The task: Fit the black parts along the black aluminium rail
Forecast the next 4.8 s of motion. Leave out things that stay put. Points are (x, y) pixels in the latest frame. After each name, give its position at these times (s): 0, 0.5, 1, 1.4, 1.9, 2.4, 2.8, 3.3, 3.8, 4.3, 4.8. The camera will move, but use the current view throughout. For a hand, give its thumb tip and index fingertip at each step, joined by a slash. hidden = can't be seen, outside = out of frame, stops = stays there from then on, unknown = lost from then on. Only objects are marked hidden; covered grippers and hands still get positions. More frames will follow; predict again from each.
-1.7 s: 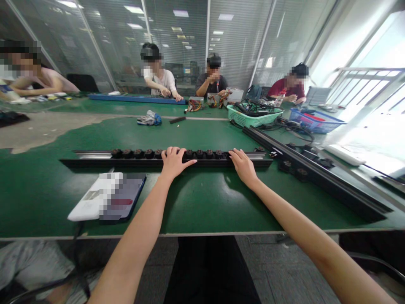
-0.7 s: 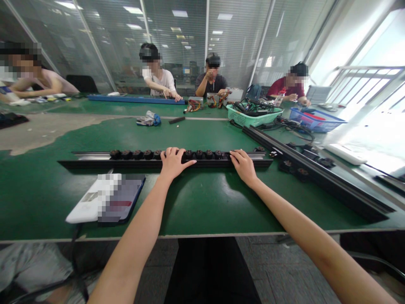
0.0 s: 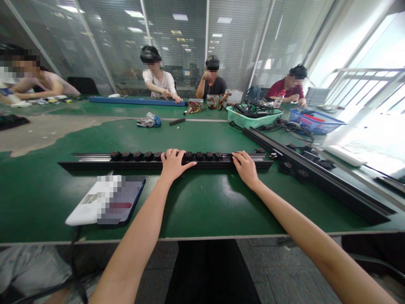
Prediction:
black plastic part: (234, 157) (238, 156) (239, 157) (242, 157) stops
right hand: (234, 157)/(230, 154) (235, 157)/(236, 151) (234, 157)/(236, 155) (236, 156)/(237, 156) (237, 157)/(237, 156) (238, 157)/(238, 156) (240, 156)/(240, 156) (239, 157)/(235, 152) stops

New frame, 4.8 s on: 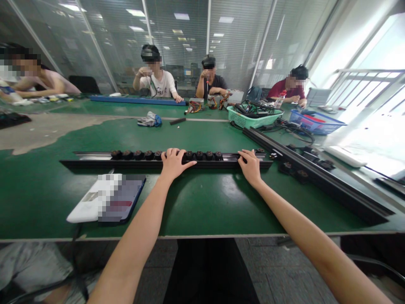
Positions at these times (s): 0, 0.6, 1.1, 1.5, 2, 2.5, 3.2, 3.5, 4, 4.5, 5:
black plastic part: (244, 158) (245, 158) (246, 157) (248, 157) (250, 157) (251, 156) (250, 156) (251, 156) (253, 156) stops
right hand: (241, 157)/(236, 152) (241, 155)/(236, 152) (243, 155)/(238, 153) (243, 155)/(246, 151) (244, 154)/(246, 154) (246, 155)/(248, 155) (245, 154)/(249, 156) (246, 154)/(249, 156) (248, 154)/(251, 156) stops

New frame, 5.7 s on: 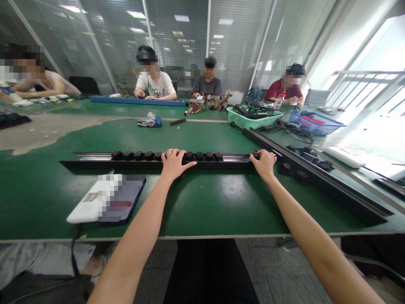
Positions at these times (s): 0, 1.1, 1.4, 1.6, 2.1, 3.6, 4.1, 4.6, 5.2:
black plastic part: (257, 155) (259, 155) (260, 156) (260, 156) (260, 156) (263, 155) (265, 155) (267, 156) (269, 156)
right hand: (252, 155)/(255, 156) (254, 155)/(257, 155) (255, 155)/(258, 155) (255, 155)/(258, 155) (255, 156)/(258, 156) (259, 156)/(262, 156) (260, 155)/(264, 156) (261, 156)/(265, 156) (264, 156)/(268, 155)

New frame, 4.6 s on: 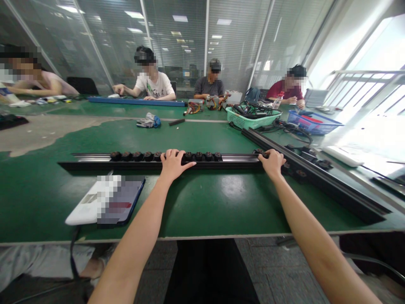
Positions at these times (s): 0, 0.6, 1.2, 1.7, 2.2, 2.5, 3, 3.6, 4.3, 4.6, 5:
black plastic part: (266, 155) (268, 155) (270, 155) (279, 156) (280, 157) hidden hidden hidden hidden hidden hidden
right hand: (260, 155)/(264, 155) (263, 156)/(267, 155) (265, 155)/(269, 155) (274, 155)/(279, 156) (281, 157)/(279, 152) (261, 152)/(258, 150) (214, 157)/(216, 155) (216, 157)/(220, 157) stops

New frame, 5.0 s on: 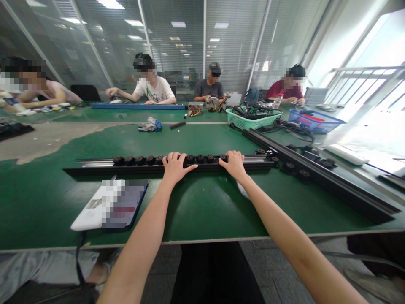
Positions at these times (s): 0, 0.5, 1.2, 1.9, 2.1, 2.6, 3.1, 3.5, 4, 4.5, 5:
right hand: (221, 159)/(225, 159) (222, 159)/(226, 158) (223, 159)/(227, 158) (224, 159)/(228, 158) (225, 159)/(229, 158) (225, 159)/(230, 158) stops

